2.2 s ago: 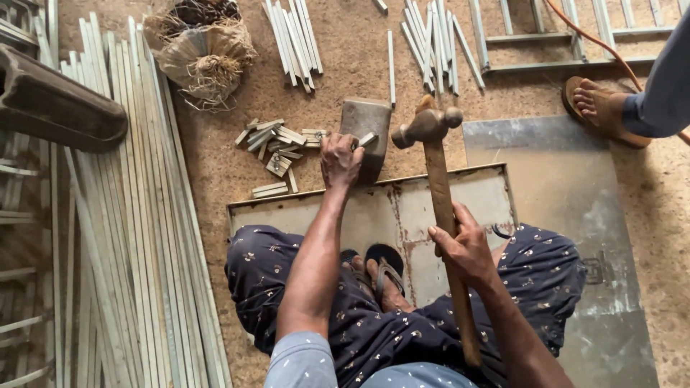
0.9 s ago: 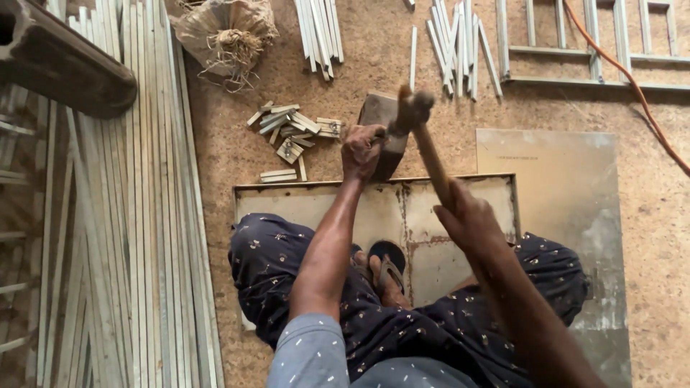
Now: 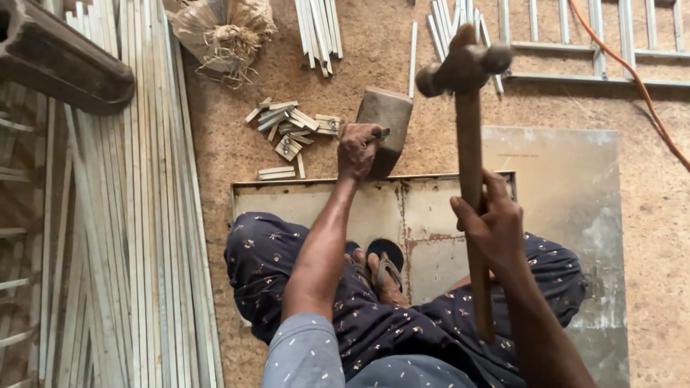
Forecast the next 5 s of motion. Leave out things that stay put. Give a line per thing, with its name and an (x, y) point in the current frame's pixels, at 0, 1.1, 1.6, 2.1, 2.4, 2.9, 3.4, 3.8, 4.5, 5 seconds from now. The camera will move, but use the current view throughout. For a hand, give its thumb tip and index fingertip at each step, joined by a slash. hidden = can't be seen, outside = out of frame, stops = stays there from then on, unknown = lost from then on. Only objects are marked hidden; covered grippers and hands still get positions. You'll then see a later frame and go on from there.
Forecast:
ball-peen hammer with wooden handle: (470, 172) (465, 221) (445, 187) (460, 239) (459, 230) (436, 185) (439, 180) (456, 253) (447, 256) (447, 256)
short square metal bar: (382, 133) (377, 130) (379, 132) (380, 130) (380, 134) (382, 136) (382, 132) (378, 136) (359, 185) (341, 151)
left hand: (382, 134)/(383, 132) (370, 135)/(368, 130) (370, 136)/(369, 132) (370, 140)/(371, 129) (373, 139)/(370, 132) (374, 140)/(372, 140) (377, 139)/(373, 136) (374, 142)/(371, 137) (349, 179)/(348, 159) (298, 124)/(293, 119)
right hand: (457, 202)/(473, 175) (453, 240)/(465, 212) (434, 196)/(439, 186) (445, 249)/(452, 228) (443, 244)/(452, 220) (440, 191)/(451, 177) (437, 193)/(449, 175) (444, 261)/(447, 257) (358, 192)/(358, 199) (336, 155)/(336, 157)

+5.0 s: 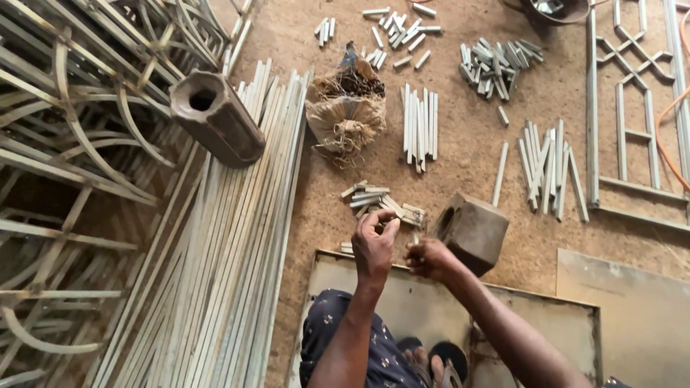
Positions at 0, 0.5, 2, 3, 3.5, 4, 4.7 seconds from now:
ball-peen hammer with wooden handle: (516, 383) (516, 383) outside (509, 362) outside outside outside
short square metal bar: hidden hidden hidden hidden (459, 210) (463, 220) (456, 226)
left hand: (395, 220)/(391, 214) (384, 210)/(381, 204) (369, 207)/(369, 205) (395, 209)/(397, 206) (457, 199)/(457, 191) (467, 221)/(455, 215) (454, 229)/(447, 227)
right hand: (409, 244)/(409, 246) (391, 199)/(387, 197) (500, 363)/(513, 349) (501, 357)/(512, 332) (491, 354)/(504, 340) (478, 349)/(494, 336) (490, 379)/(493, 376)

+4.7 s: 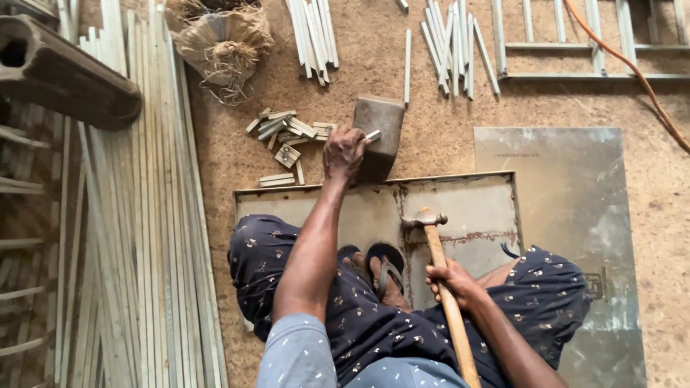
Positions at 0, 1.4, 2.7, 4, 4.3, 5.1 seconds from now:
ball-peen hammer with wooden handle: (445, 286) (450, 228) (455, 237) (441, 186) (443, 189) (447, 215)
short square metal bar: (370, 136) (376, 137) (383, 126) (380, 134) stops
left hand: (369, 139)/(362, 139) (373, 145)/(367, 139) (383, 128)/(380, 130) (382, 138)/(384, 134) stops
right hand: (427, 269)/(431, 266) (432, 240)/(441, 221) (439, 251)/(445, 230) (430, 200)/(446, 172) (429, 208)/(443, 175) (431, 216)/(438, 192)

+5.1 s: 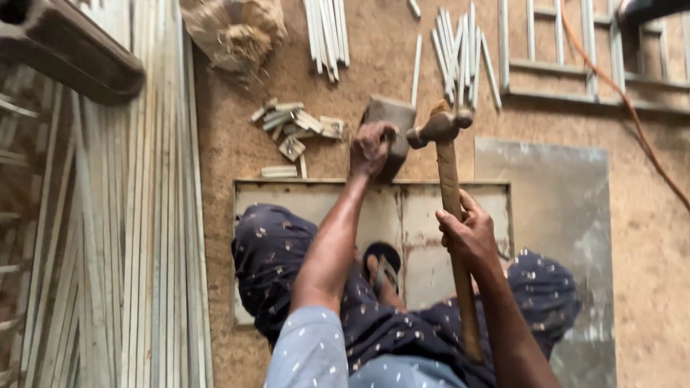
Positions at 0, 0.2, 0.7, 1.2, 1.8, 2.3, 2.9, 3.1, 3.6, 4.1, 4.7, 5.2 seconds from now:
ball-peen hammer with wooden handle: (453, 216) (452, 246) (536, 134) (457, 202) (438, 172) (451, 268) (442, 269) (448, 269) (450, 275) (451, 278) stops
short square metal bar: (388, 133) (397, 123) (383, 131) (386, 127) (383, 131) (380, 122) (384, 112) (377, 118) (371, 124) (371, 124) (373, 123) (376, 120)
left hand: (392, 134)/(394, 131) (391, 121)/(393, 124) (371, 135)/(371, 137) (375, 132)/(372, 130) (375, 135)/(370, 137) (377, 127)/(370, 122) (387, 120)/(386, 109) (376, 126)/(373, 115) (367, 130)/(366, 121) (367, 131)/(366, 120) (363, 128)/(377, 117) (369, 131)/(361, 125)
right hand: (437, 216)/(444, 192) (440, 242)/(444, 225) (488, 177)/(512, 152) (446, 215)/(454, 189) (442, 183)/(444, 168) (439, 260)/(438, 253) (426, 268)/(427, 263) stops

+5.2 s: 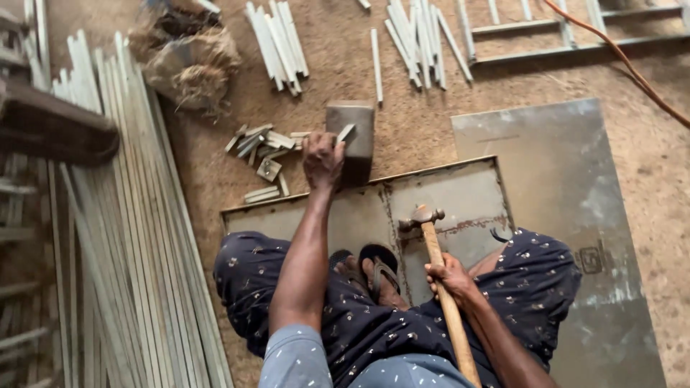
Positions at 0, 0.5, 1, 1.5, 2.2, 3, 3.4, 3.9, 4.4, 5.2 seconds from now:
ball-peen hammer with wooden handle: (443, 282) (406, 142) (368, 210) (377, 178) (455, 144) (406, 264) (362, 258) (362, 258) (362, 258) (411, 244)
short square metal bar: (345, 134) (346, 136) (348, 133) (349, 142) (350, 136) (362, 173) (340, 186) (287, 55) hidden hidden
left hand: (340, 146)/(331, 141) (342, 148)/(336, 146) (336, 141)/(335, 143) (345, 147)/(340, 146) (346, 145)/(340, 143) (353, 162)/(349, 166) (319, 180)/(307, 152) (250, 153)/(240, 146) (260, 160)/(254, 153) (239, 140)/(241, 135)
right hand: (426, 266)/(430, 263) (419, 174)/(442, 162) (406, 220)/(411, 207) (412, 179)/(418, 172) (464, 148)/(484, 130) (419, 244)/(433, 217) (337, 194)/(338, 199) (289, 66)/(291, 74) (332, 199)/(330, 194) (413, 229)/(425, 207)

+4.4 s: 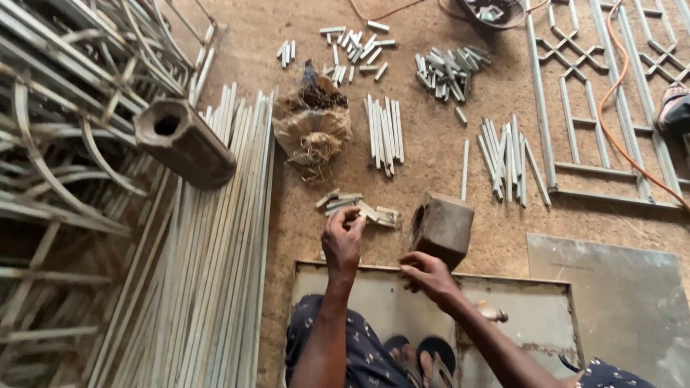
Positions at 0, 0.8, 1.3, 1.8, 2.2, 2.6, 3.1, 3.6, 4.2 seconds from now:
ball-peen hammer with wooden handle: (495, 329) (482, 335) (475, 317) (478, 310) (480, 316) (480, 328) (491, 360) (505, 338) (500, 264)
short square metal bar: hidden hidden hidden hidden hidden (323, 149) (414, 204) (429, 202) (424, 202)
left hand: (360, 217)/(355, 209) (326, 190)/(329, 186) (333, 197)/(329, 194) (339, 180)/(343, 176) (336, 191)/(337, 183) (331, 147)/(325, 152) (401, 203)/(403, 202) (417, 211)/(413, 207) (414, 212)/(410, 211)
right hand: (403, 267)/(400, 262) (466, 317)/(482, 298) (476, 319)/(486, 299) (483, 324)/(494, 301) (480, 330)/(496, 300) (466, 317)/(481, 293) (458, 333)/(467, 322) (476, 341)/(482, 330) (473, 270)/(479, 257)

